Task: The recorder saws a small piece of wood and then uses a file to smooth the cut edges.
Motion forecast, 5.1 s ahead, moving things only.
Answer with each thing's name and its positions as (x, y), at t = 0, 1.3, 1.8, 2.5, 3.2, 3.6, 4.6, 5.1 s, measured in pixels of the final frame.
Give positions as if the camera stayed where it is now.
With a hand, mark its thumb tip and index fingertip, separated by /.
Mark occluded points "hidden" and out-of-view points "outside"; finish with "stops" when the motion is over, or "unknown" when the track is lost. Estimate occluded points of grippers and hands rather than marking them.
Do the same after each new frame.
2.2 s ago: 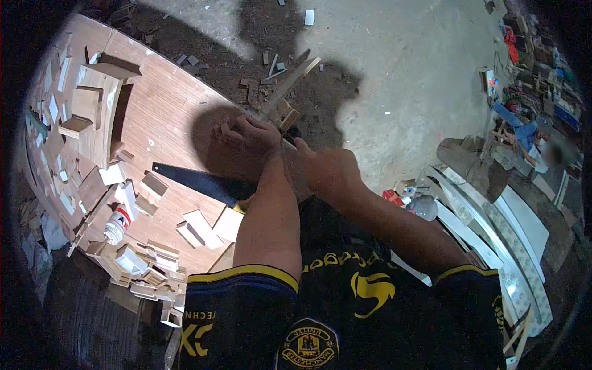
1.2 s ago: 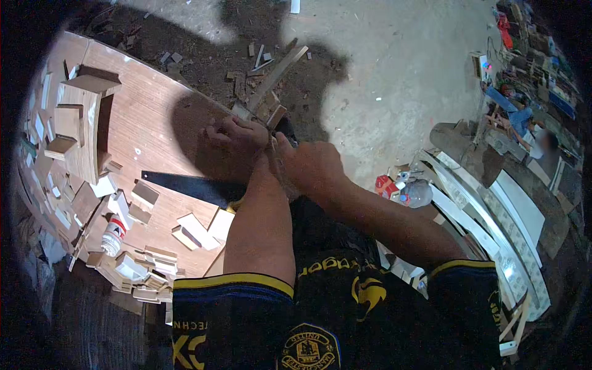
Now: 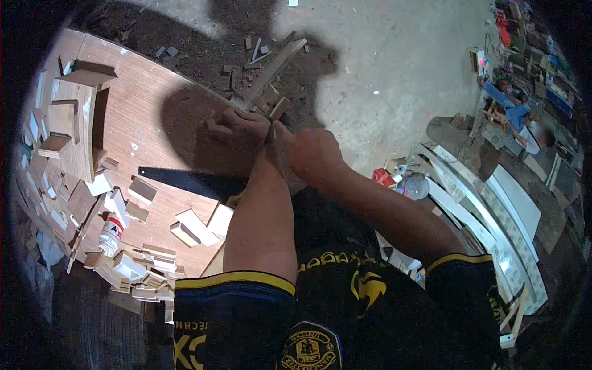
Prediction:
small light wooden strip: (278, 110) (272, 112) (270, 116) (273, 110) (273, 113) (272, 108) (265, 120) (336, 180)
hacksaw blade with dark handle: (272, 129) (270, 130) (270, 134) (269, 126) (273, 133) (269, 125) (277, 126) (374, 157)
left hand: (229, 112)/(226, 116) (228, 112)/(229, 115) (228, 115)/(228, 121) (230, 111)/(227, 113) (230, 111)/(230, 115) (232, 110)/(231, 112) (230, 114)/(243, 118) (339, 193)/(338, 185)
right hand: (290, 151)/(279, 128) (286, 153)/(285, 137) (298, 160)/(285, 134) (284, 150)/(286, 133) (301, 156)/(288, 130) (298, 147)/(280, 120) (312, 153)/(300, 127) (395, 204)/(401, 184)

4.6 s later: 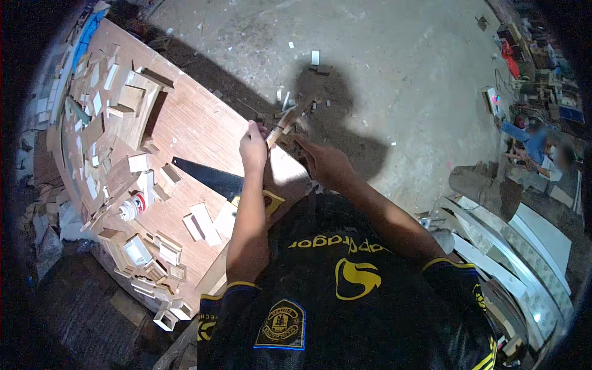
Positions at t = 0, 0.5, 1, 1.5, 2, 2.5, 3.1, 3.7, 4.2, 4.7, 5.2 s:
small light wooden strip: (277, 132) (300, 144) (348, 182) (407, 201) (431, 198) (428, 193) (398, 196) (303, 200) (264, 164) (245, 164) (233, 172)
hacksaw blade with dark handle: (280, 130) (316, 114) (394, 104) (423, 88) (455, 92) (458, 96) (425, 79) (324, 183) (252, 153) (241, 161) (236, 177)
left hand: (250, 121)/(262, 130) (300, 152)/(307, 155) (349, 196)/(335, 196) (395, 218)/(387, 221) (419, 220)/(412, 208) (419, 213)/(408, 197) (399, 217)/(390, 205) (307, 224)/(281, 203) (273, 202)/(254, 166) (258, 190)/(249, 161) (243, 197)/(233, 167)
right hand: (307, 157)/(297, 134) (364, 183)/(357, 151) (423, 188)/(415, 154) (426, 197)/(413, 174) (446, 191)/(437, 184) (448, 183)/(438, 179) (428, 185)/(408, 167) (388, 226)/(354, 191) (339, 194)/(338, 170) (339, 191)/(344, 168) (327, 196)/(329, 178)

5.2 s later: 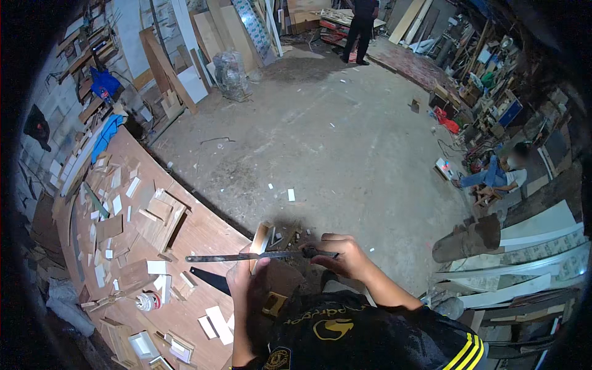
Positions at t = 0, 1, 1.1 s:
left hand: (267, 256)/(257, 247) (251, 253)/(261, 249) (251, 253)/(261, 250)

